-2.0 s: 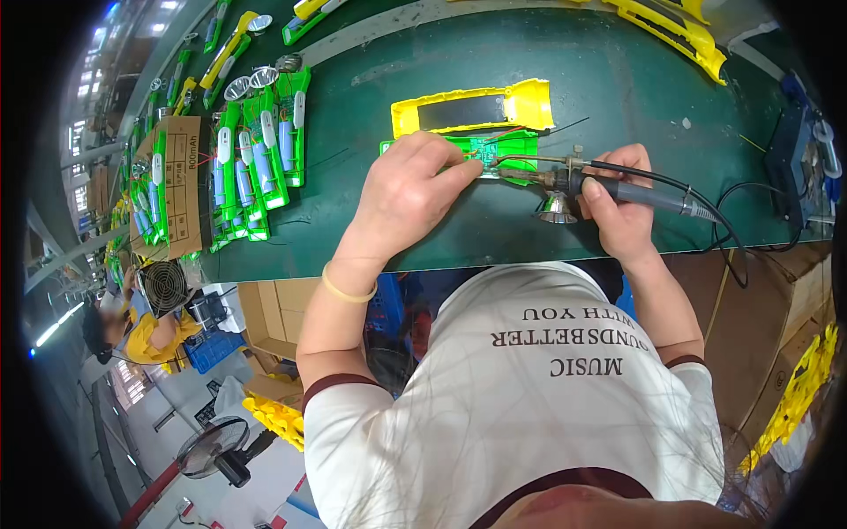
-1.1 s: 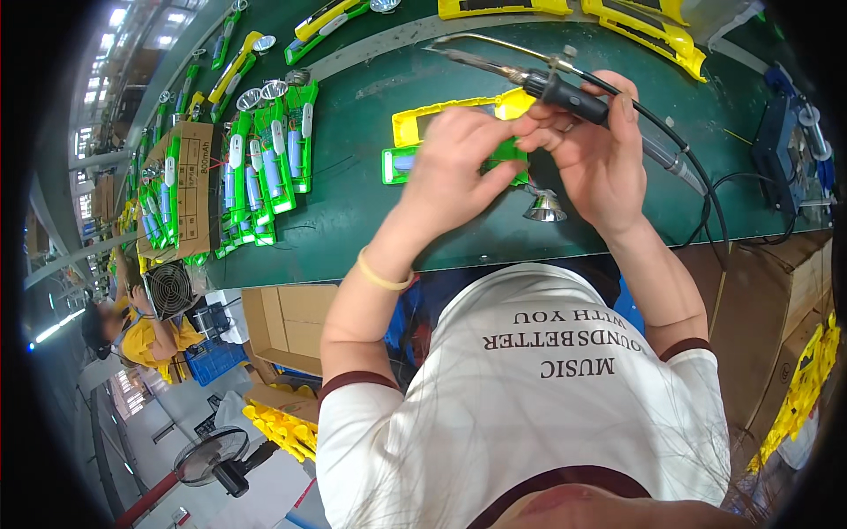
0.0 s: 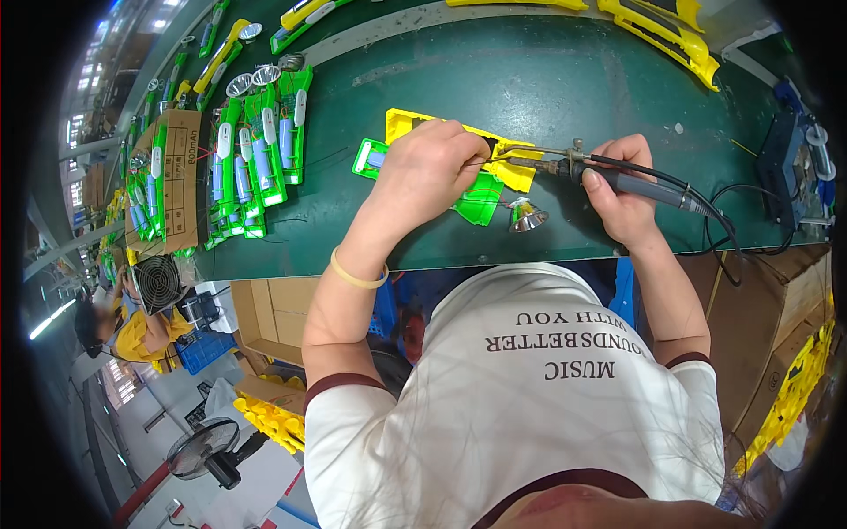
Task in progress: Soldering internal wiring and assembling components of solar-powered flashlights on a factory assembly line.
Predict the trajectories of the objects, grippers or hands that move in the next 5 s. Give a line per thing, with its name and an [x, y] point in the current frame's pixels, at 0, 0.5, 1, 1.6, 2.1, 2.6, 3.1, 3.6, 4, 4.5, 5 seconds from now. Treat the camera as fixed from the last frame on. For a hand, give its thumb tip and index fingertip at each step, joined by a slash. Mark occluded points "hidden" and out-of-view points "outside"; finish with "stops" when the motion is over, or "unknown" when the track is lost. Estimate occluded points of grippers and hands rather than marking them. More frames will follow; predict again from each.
soldering iron with solder feeder: [615, 179] [619, 184] [591, 147] [609, 152] [599, 160] [551, 165] [565, 164] [641, 19] [664, 113] [666, 147] [660, 141]
yellow flashlight shell with solar panel: [470, 143] [473, 143] [469, 147] [488, 153] [482, 155] [458, 149] [465, 147] [487, 157] [487, 152] [488, 197] outside
green flashlight body with battery and reflector: [434, 183] [434, 183] [434, 183] [434, 183] [434, 183] [434, 183] [434, 183] [434, 183] [434, 183] [463, 225] outside
yellow flashlight shell with solar panel: [516, 1] [516, 1] [516, 1] [516, 1] [516, 1] [516, 1] [516, 1] outside [564, 54] [576, 79] [570, 78]
left hand: [478, 159]/[477, 152] [478, 159]/[478, 152] [481, 159]/[482, 156] [502, 172]/[497, 162] [416, 158]/[418, 151] [421, 148]/[424, 139] [420, 144]/[422, 137] [419, 152]/[420, 146] [423, 147]/[421, 146] [415, 213]/[418, 175] outside
right hand: [584, 175]/[604, 161] [595, 181]/[616, 167] [578, 141]/[586, 129] [601, 147]/[606, 135] [584, 160]/[601, 143] [516, 164]/[541, 151] [535, 164]/[556, 149] outside [666, 100]/[656, 86] [661, 129]/[653, 117] [660, 137]/[652, 123]

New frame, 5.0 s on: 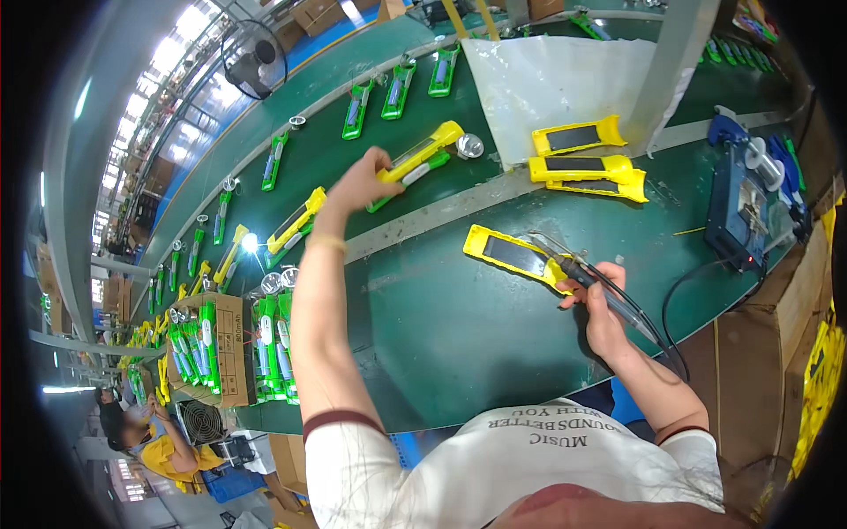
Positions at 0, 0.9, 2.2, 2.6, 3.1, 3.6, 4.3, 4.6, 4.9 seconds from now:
soldering iron with solder feeder: [598, 287] [569, 276] [520, 337] [479, 333] [564, 325] [583, 325] [561, 352] stops
yellow flashlight shell with solar panel: [421, 152] [331, 251] stops
green flashlight body with battery and reflector: [410, 177] [340, 263] stops
yellow flashlight shell with solar panel: [519, 259] [488, 285] [442, 310] stops
green flashlight body with battery and reflector: hidden [483, 340] [449, 348] [447, 347] [458, 346] stops
left hand: [397, 190]/[385, 170] [443, 366]/[442, 332] [424, 366]/[421, 359] [437, 360]/[434, 354] [460, 361]/[461, 354] [450, 361]/[446, 357] stops
right hand: [595, 287]/[591, 272] [579, 273]/[566, 262] [530, 344]/[526, 315] [478, 332]/[478, 313] [572, 330]/[568, 307] [592, 329]/[586, 309] [545, 354]/[559, 338] [534, 355]/[550, 341] [537, 354]/[551, 338]

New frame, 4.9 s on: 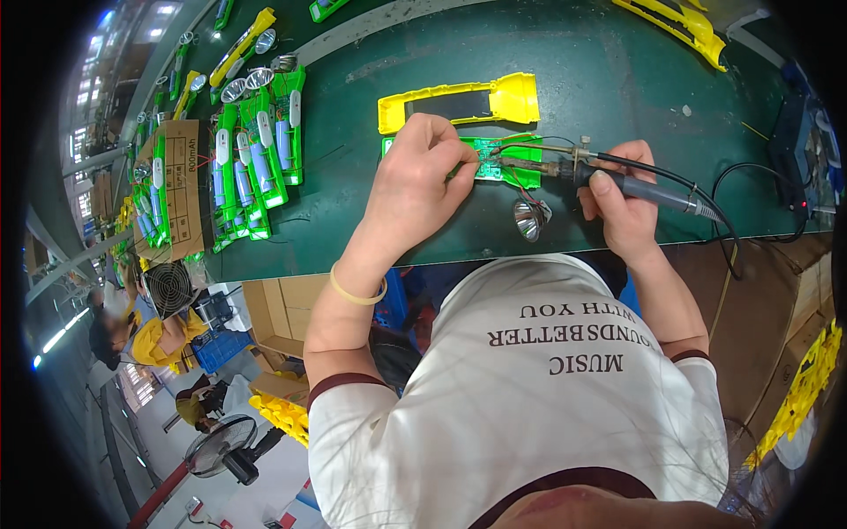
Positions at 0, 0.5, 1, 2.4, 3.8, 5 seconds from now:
soldering iron with solder feeder: [613, 181] [636, 174] [646, 176] [628, 205] [694, 118] [610, 134]
green flashlight body with battery and reflector: [467, 159] [466, 159] [463, 150] [478, 153] [467, 184] [467, 184]
left hand: [467, 168]/[464, 159] [459, 166]/[452, 147] [382, 174]/[378, 156] [472, 178]/[486, 168] [545, 161]/[554, 146] [473, 119]/[473, 114]
right hand: [587, 178]/[604, 165] [628, 165]/[634, 157] [649, 166]/[645, 159] [609, 197]/[624, 188] [741, 146]/[702, 101] [574, 132]/[594, 121]

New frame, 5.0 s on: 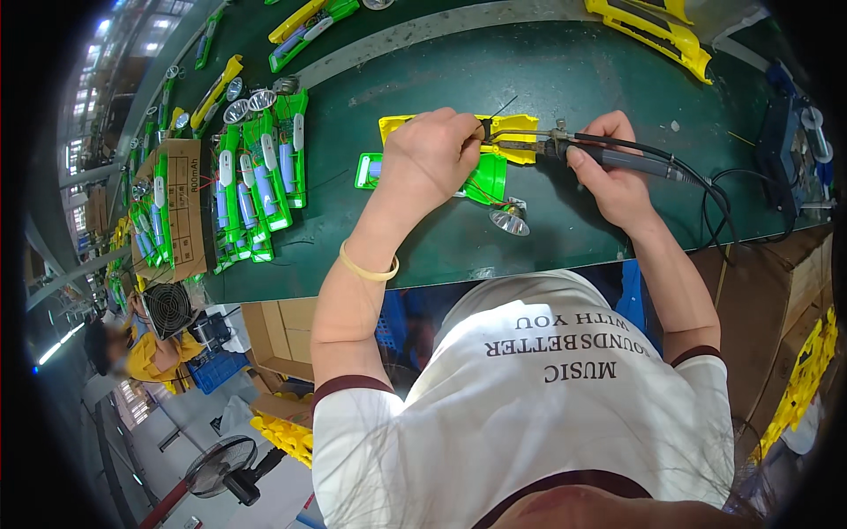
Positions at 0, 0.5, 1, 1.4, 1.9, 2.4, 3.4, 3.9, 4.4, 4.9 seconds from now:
soldering iron with solder feeder: [602, 155] [611, 121] [623, 153] [621, 166] [588, 171] [568, 179] [562, 178] [728, 127] [802, 128] [699, 146]
yellow flashlight shell with solar panel: [461, 135] [461, 137] [502, 166] [506, 164] [496, 160] [480, 164] [480, 167] [504, 179] [514, 173] [500, 176]
yellow flashlight shell with solar panel: [655, 36] [655, 36] [655, 36] [655, 36] [655, 36] [655, 36] [655, 36] [655, 36] [727, 96] [592, 106]
left hand: [472, 144]/[473, 139] [473, 139]/[473, 135] [512, 172]/[511, 170] [446, 188]/[441, 165] [433, 169]/[435, 156] [441, 162]/[443, 155] [436, 163]/[440, 160] [433, 173]/[434, 169] [443, 164]/[446, 160] [449, 147]/[455, 127]
right hand: [569, 154]/[587, 142] [596, 107]/[596, 90] [610, 142]/[608, 129] [603, 164]/[615, 147] [562, 171]/[581, 154] [538, 176]/[558, 163] [525, 180]/[547, 165] [738, 121]/[728, 104] [798, 126]/[800, 119] [714, 150]/[707, 132]

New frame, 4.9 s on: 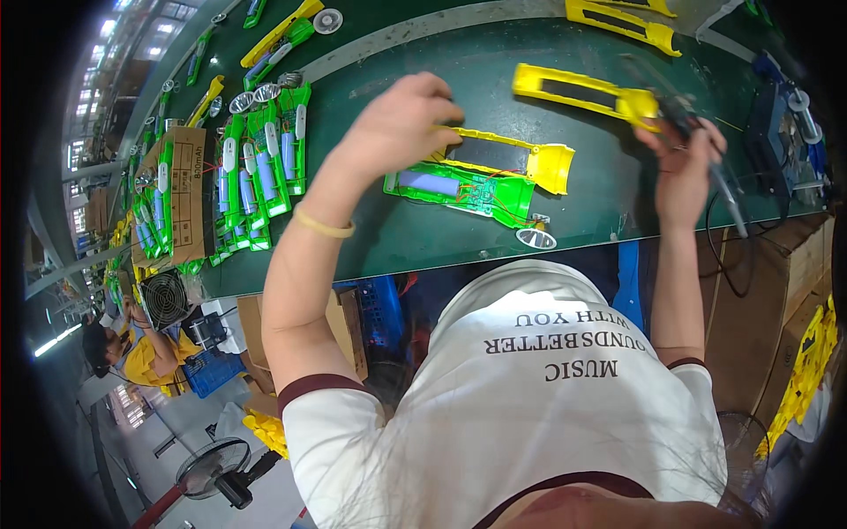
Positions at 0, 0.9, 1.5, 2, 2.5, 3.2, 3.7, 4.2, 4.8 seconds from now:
soldering iron with solder feeder: [688, 130] [636, 127] [637, 122] [640, 130] [696, 136] [648, 177] [639, 185] [641, 182] [649, 179]
yellow flashlight shell with solar panel: [498, 156] outside outside stops
green flashlight body with battery and reflector: [459, 189] outside outside stops
yellow flashlight shell with solar panel: [585, 95] [533, 102] [541, 100] [540, 102] [515, 104] stops
green flashlight body with battery and reflector: hidden hidden [235, 156] [276, 108] [502, 148] [505, 147] stops
left hand: [449, 133]/[454, 115] [386, 10]/outside [238, 166]/[218, 157] [276, 149]/[258, 134] [450, 216]/[435, 198] [520, 162]/[524, 152] [505, 158]/[504, 148] [508, 156]/[505, 146] [507, 151]/[508, 145]
right hand: [703, 131]/[696, 117] [645, 126]/[636, 115] [649, 125]/[641, 111] [640, 121]/[632, 110] [717, 147]/[701, 127] [642, 169]/[649, 162] [612, 179]/[629, 170] [619, 177]/[631, 166] [643, 170]/[647, 165]

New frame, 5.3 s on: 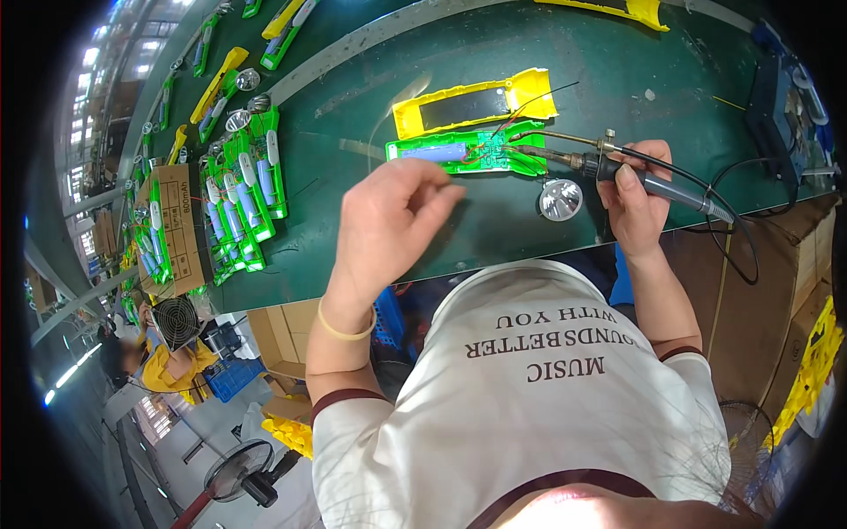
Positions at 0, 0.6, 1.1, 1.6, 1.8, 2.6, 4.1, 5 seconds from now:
soldering iron with solder feeder: [631, 176] [621, 183] [644, 166] [613, 69] [624, 42] [619, 150] [610, 127] [531, 136]
yellow flashlight shell with solar panel: [472, 107] [472, 107] [472, 107] [472, 107] [469, 107] [465, 136] [470, 133] [454, 130]
green flashlight body with battery and reflector: [466, 152] [467, 149] [468, 151] [447, 179] stops
left hand: [441, 188]/[430, 180] [464, 177]/[480, 164] [466, 172]/[479, 165] [515, 141]/[497, 116] [516, 108]/[505, 101] [476, 147]/[477, 140] [405, 141]/[403, 127] [407, 134]/[407, 126]
right hand: [623, 170]/[630, 158] [601, 175]/[619, 164] [640, 150]/[637, 144] [668, 68]/[596, 46] [661, 40]/[597, 11] [593, 145]/[608, 134] [582, 114]/[592, 97] [495, 140]/[514, 121]

